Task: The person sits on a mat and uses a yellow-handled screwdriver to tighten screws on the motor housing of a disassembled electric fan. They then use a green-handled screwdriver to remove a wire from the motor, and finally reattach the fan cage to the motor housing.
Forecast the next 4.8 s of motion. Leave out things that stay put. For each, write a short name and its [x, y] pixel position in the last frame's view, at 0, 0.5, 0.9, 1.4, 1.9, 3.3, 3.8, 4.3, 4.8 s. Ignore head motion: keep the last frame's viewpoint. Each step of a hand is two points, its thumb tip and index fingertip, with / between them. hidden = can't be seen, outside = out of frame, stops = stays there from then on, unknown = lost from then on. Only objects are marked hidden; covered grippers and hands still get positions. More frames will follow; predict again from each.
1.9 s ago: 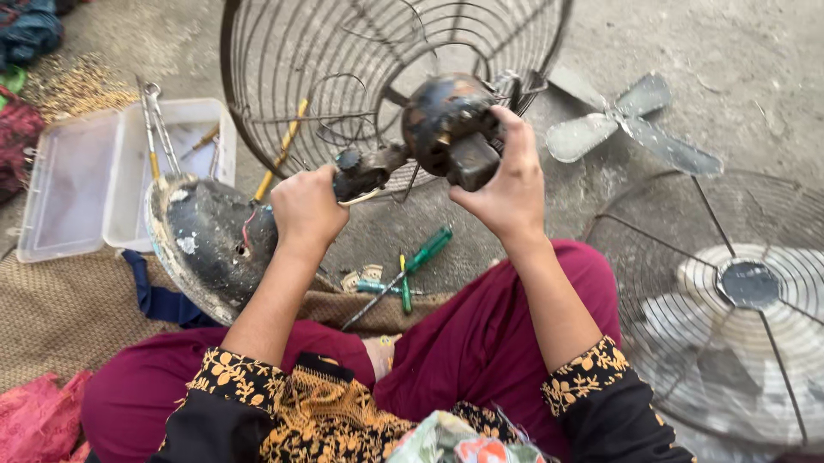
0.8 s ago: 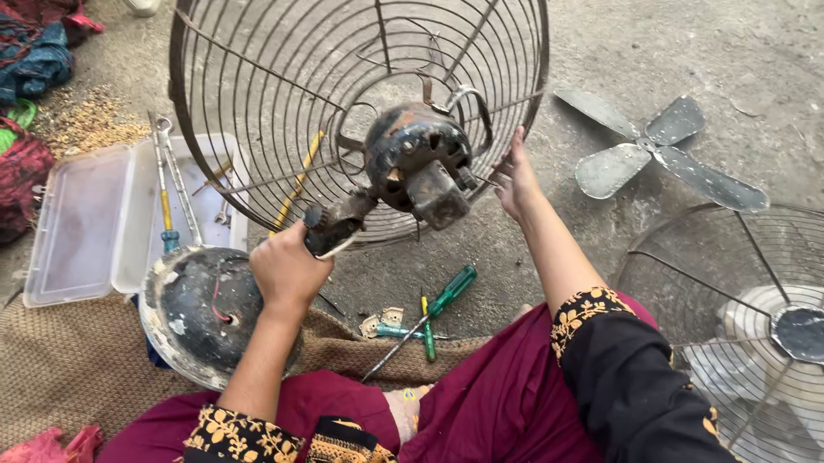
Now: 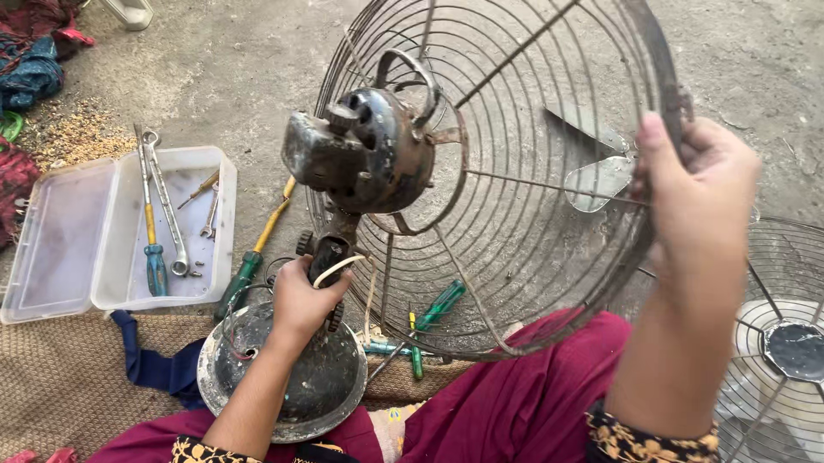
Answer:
black fan motor with stand: [332, 251] [396, 273] [413, 280] [409, 255] [427, 267] [426, 260] [457, 282] [493, 287] [466, 290]
rusty rear wire fan cage with open center: [496, 174] [599, 224] [603, 225] [612, 227] [636, 222] [602, 206] [665, 262] [633, 305] [639, 301]
left hand: [348, 274]/[333, 274] [407, 303]/[398, 300] [425, 312]/[415, 305] [423, 285]/[413, 283] [445, 141]/[427, 110] [431, 132]/[416, 124] [535, 160]/[510, 142] [646, 217]/[620, 180] [626, 306]/[533, 225]
right hand: [655, 118]/[652, 131] outside/[795, 149] unknown

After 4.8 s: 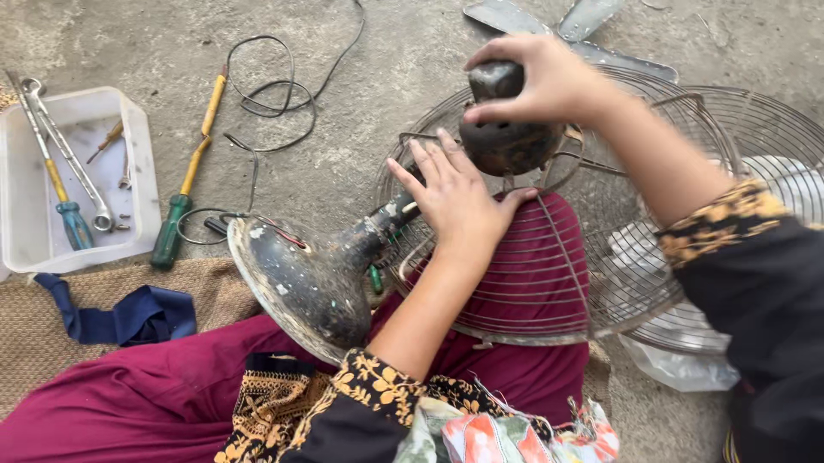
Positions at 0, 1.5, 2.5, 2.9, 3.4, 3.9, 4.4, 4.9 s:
black fan motor with stand: [399, 215] [386, 215] [378, 199] stops
rusty rear wire fan cage with open center: [566, 206] [536, 213] stops
clear plastic toolbox with hinged lid: [67, 180] [67, 180] [67, 180] [67, 180] [67, 180] [67, 180] [38, 190] [88, 207]
left hand: [534, 196]/[439, 127] [185, 183]/[170, 167] [246, 234]/[247, 222] [325, 233]/[333, 229] [307, 247]/[310, 238] [180, 226]/[174, 213] [151, 235]/[150, 234] [163, 202]/[171, 208]
right hand: [474, 125]/[474, 66] [419, 181]/[416, 109] [256, 292]/[262, 267] [269, 299]/[278, 291] [280, 296]/[292, 273] [248, 295]/[247, 261] [161, 269]/[138, 237] [188, 267]/[177, 259]

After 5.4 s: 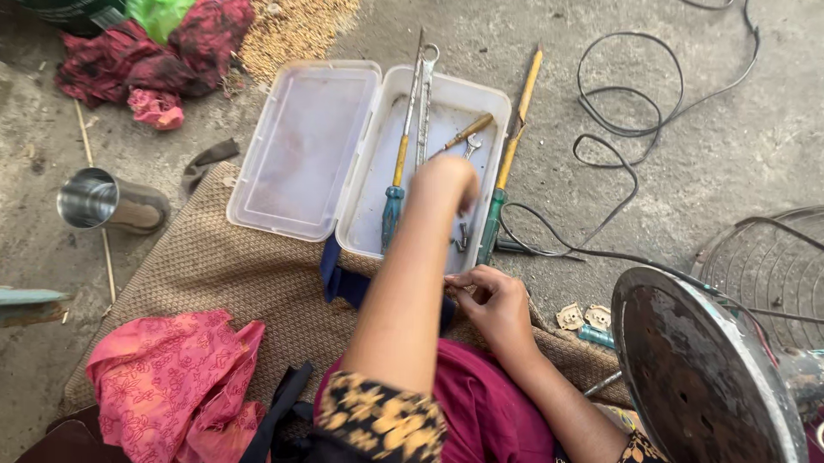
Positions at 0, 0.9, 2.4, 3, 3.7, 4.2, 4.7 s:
left hand: [465, 196]/[465, 198] [456, 209]/[459, 215] [450, 208]/[449, 207] [455, 210]/[453, 207] [468, 183]/[467, 176] [455, 192]/[460, 178] [468, 199]/[469, 192]

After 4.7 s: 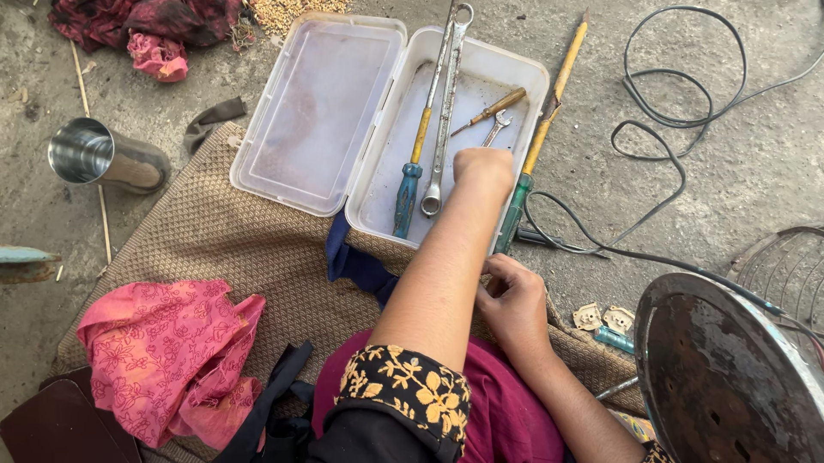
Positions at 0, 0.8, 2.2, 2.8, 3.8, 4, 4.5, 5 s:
rusty rear wire fan cage with open center: [785, 283] [785, 283] [785, 283] [785, 283] [785, 283] [785, 283] outside outside
left hand: [491, 189]/[492, 181] [463, 188]/[458, 177] outside outside outside outside outside outside
right hand: [471, 282]/[471, 269] [469, 281]/[468, 272] outside outside outside outside outside outside

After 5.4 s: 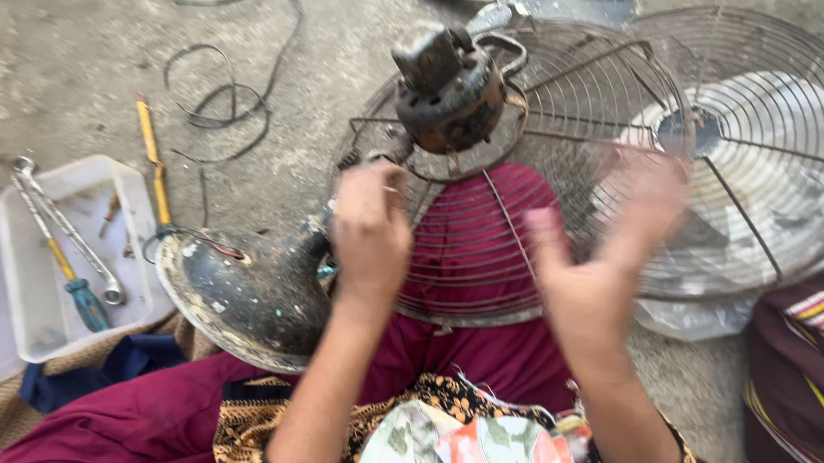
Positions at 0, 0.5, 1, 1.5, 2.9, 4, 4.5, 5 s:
black fan motor with stand: [332, 219] [351, 219] [321, 229] [288, 256] [250, 270] [256, 281] [264, 283] [269, 284]
rusty rear wire fan cage with open center: [521, 174] [523, 185] [501, 175] [329, 145] [191, 140] [164, 172] [121, 188] [133, 192]
left hand: [395, 187]/[395, 173] [304, 212]/[284, 216] [277, 233]/[279, 241] [262, 282]/[278, 290] [71, 131]/[80, 137] [72, 152]/[77, 157] [83, 180]/[97, 185] [93, 187]/[105, 192]
right hand: [546, 221]/[650, 176] [617, 241]/[619, 221] [547, 180]/[575, 124] [285, 59]/outside outside outside outside [11, 31]/outside

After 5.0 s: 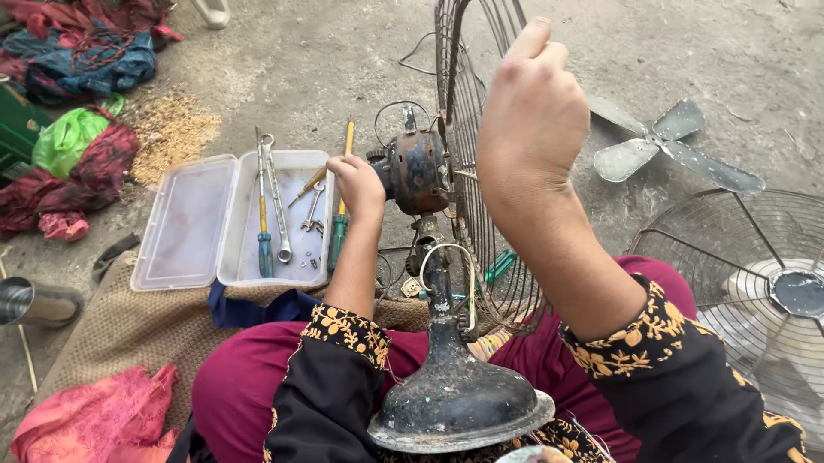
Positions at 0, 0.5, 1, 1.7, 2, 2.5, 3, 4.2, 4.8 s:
black fan motor with stand: [436, 280] [437, 296] [437, 296] [437, 296] [437, 296] [437, 296] [437, 296] [486, 269] [508, 265]
rusty rear wire fan cage with open center: [474, 174] [468, 177] [466, 176] [469, 172] [467, 178] [471, 199] [466, 183] [668, 180] [679, 209]
left hand: [349, 155]/[348, 162] [421, 200]/[419, 193] [429, 209]/[429, 204] [434, 211]/[436, 197] [422, 204]/[439, 196] [427, 200]/[427, 203] [419, 198]/[419, 200] [434, 117]/[439, 118] [472, 109]/[478, 114]
right hand: [532, 65]/[555, 38] [526, 69]/[543, 42] [523, 69]/[535, 52] [523, 73]/[537, 51] [523, 69]/[535, 52] [519, 83]/[512, 95] [485, 78]/[508, 79] [714, 160]/[782, 110] [730, 201]/[822, 162]

